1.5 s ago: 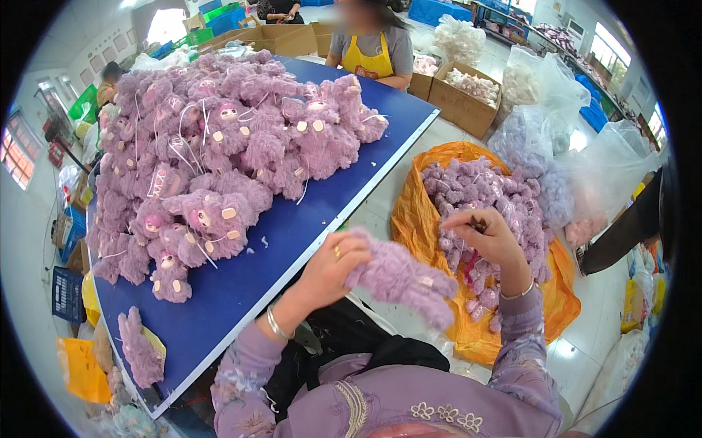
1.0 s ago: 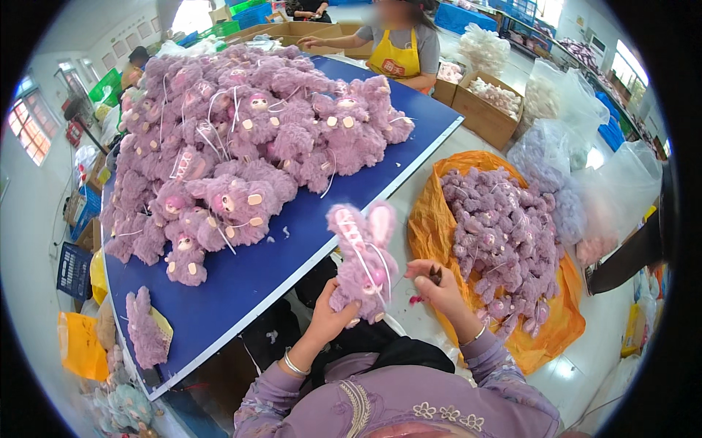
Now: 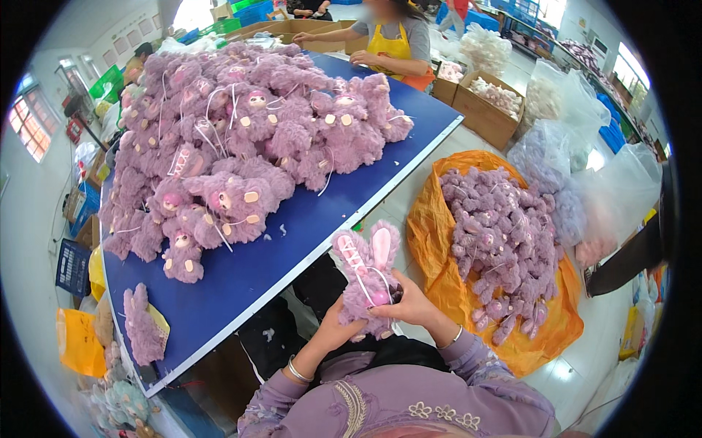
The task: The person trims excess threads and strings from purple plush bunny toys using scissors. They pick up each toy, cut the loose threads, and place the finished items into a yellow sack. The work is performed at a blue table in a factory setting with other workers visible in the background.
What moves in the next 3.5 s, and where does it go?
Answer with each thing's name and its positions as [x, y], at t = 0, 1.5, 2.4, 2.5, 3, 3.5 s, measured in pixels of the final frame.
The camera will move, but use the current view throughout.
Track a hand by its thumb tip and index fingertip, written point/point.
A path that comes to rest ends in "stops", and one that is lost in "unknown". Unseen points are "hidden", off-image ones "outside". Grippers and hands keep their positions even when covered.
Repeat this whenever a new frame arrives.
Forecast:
small thread scissors with pink cord: [396, 292] [324, 246] [295, 215] [301, 212] [304, 212] [306, 210]
left hand: [365, 321]/[363, 296] [219, 308]/[222, 304] [320, 291]/[306, 271] [344, 292]/[328, 268] [349, 291]/[337, 266] [349, 308]/[350, 295]
right hand: [371, 313]/[374, 274] [306, 254]/[309, 252] [281, 219]/[282, 234] [286, 213]/[284, 229] [289, 213]/[287, 228] [292, 212]/[291, 227]

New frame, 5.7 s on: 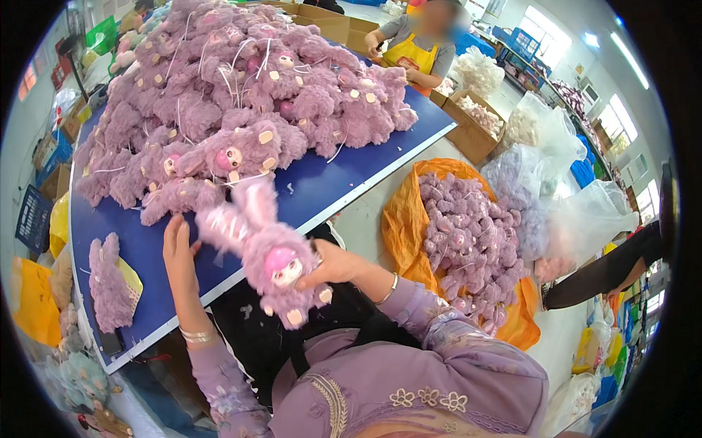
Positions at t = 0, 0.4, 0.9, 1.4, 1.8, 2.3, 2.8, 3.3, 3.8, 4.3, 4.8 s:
purple plush bunny: [274, 260] [271, 246] [295, 245] [312, 238] [304, 241] stops
left hand: [183, 225]/[183, 216] [284, 279]/[271, 253] [307, 280]/[300, 263] [319, 273]/[314, 255] [315, 276]/[310, 261] [318, 279]/[312, 260] [313, 279]/[306, 260] [316, 277]/[307, 257] [315, 279]/[304, 256] [319, 277]/[307, 255] [316, 279]/[309, 262]
right hand: [298, 291]/[280, 264] [295, 273]/[282, 238] [320, 275]/[306, 233] [338, 266]/[329, 231] [333, 268]/[319, 232] [337, 274]/[320, 237] stops

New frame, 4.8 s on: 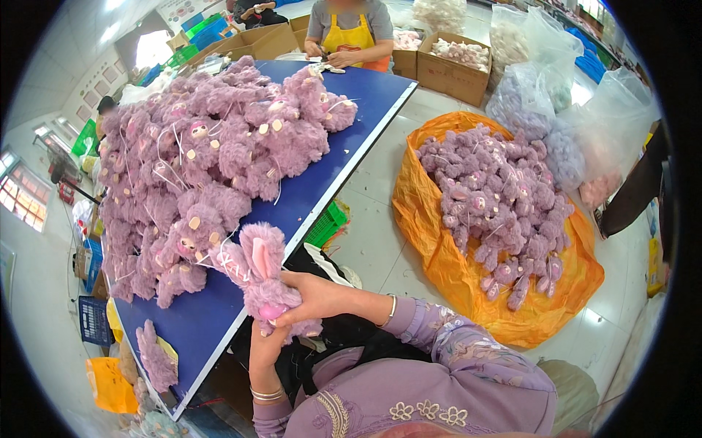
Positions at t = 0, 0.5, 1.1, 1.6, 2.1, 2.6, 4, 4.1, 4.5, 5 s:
small thread scissors with pink cord: hidden hidden hidden hidden hidden hidden [265, 275] [267, 272] [287, 260] [321, 254]
purple plush bunny: [269, 292] [265, 303] [255, 307] [260, 298] [260, 298] [269, 313] [251, 293] [255, 291] [273, 285] [384, 195]
left hand: [289, 321]/[284, 305] [292, 331]/[287, 316] [283, 331]/[275, 317] [290, 321]/[281, 308] [284, 322]/[275, 306] [291, 339]/[285, 322] [260, 320]/[262, 302] [270, 322]/[268, 303] [282, 307]/[271, 288] [246, 310]/[239, 292]
right hand: [280, 325]/[268, 288] [279, 336]/[264, 301] [272, 339]/[259, 301] [279, 333]/[271, 299] [276, 330]/[270, 295] [277, 338]/[270, 307] [253, 293]/[253, 278] [255, 290]/[256, 277] [271, 277]/[273, 269] [389, 221]/[397, 195]

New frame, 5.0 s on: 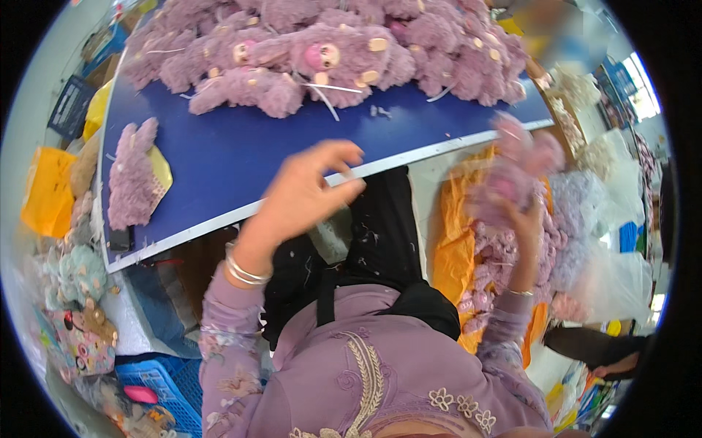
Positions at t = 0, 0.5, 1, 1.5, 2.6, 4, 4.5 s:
small thread scissors with pink cord: [448, 181] [456, 194] [453, 195] [477, 135] hidden [569, 113] [582, 125]
purple plush bunny: [132, 178] [132, 178] [132, 168] [447, 45] [601, 123] [550, 93] [561, 115]
left hand: [351, 183]/[353, 155] [286, 135]/[283, 94] [139, 190]/[113, 174] [422, 77]/[399, 2] [563, 118]/[573, 48] [518, 105]/[513, 42] [536, 134]/[531, 66]
right hand: [504, 199]/[513, 185] [441, 197]/[440, 190] [435, 198]/[434, 194] [466, 124]/[462, 83] [577, 165]/[592, 130] [557, 106]/[552, 92] [563, 111]/[557, 111]

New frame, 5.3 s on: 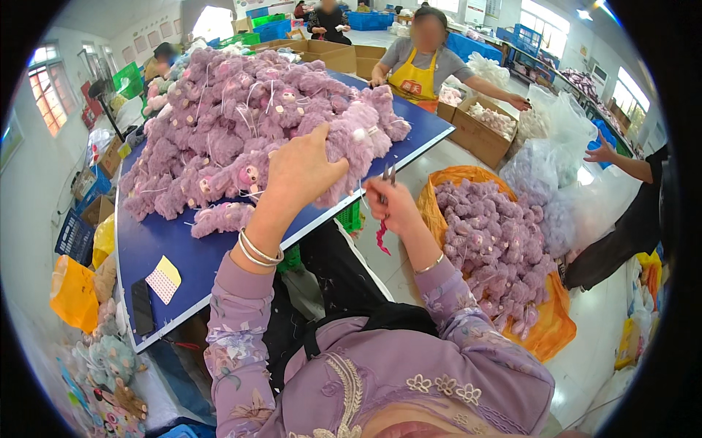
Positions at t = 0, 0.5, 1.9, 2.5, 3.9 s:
small thread scissors with pink cord: [387, 181] [348, 221] [360, 228] [341, 225] hidden
purple plush bunny: [349, 150] [259, 206] [160, 275] [163, 273] hidden
left hand: [340, 163]/[322, 131] [239, 226]/[228, 196] [146, 283]/[129, 276] [227, 245]/[212, 226] [250, 224]/[229, 203]
right hand: [374, 182]/[367, 190] [340, 235]/[338, 239] [350, 240]/[348, 246] [332, 233]/[331, 241] [438, 132]/[432, 136]

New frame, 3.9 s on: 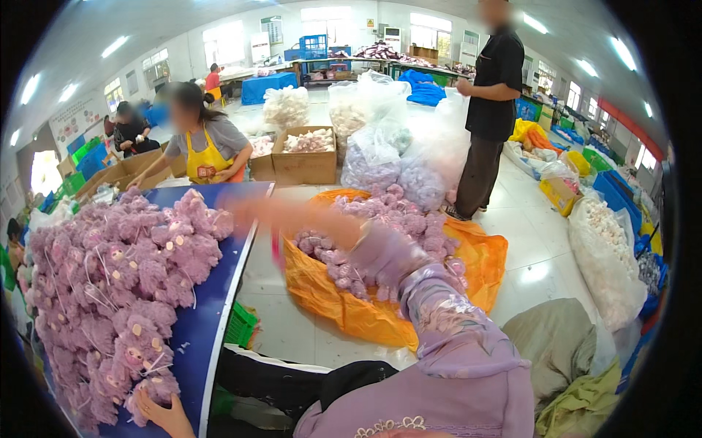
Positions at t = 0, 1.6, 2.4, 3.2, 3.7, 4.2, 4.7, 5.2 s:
small thread scissors with pink cord: hidden hidden hidden [283, 172] [298, 171] [313, 171] [471, 185] [495, 152]
purple plush bunny: hidden [129, 399] [249, 199] [253, 207] [240, 220] [285, 211] [420, 195] [452, 151]
purple plush bunny: hidden [135, 194] [135, 194] [240, 176] [226, 188] [265, 183] [444, 173] [465, 125]
left hand: [171, 397]/[141, 392] [142, 403]/[125, 393] [236, 275]/[231, 271] [222, 289]/[225, 288] [223, 291]/[227, 290] [224, 291]/[227, 290] [212, 292]/[216, 292] [212, 291]/[215, 291]
right hand: [239, 234]/[238, 237] [226, 386]/[202, 349] [275, 205]/[275, 210] [270, 176]/[270, 171] [244, 201]/[240, 183] [303, 176]/[299, 173] [458, 180]/[457, 174] [482, 144]/[482, 138]

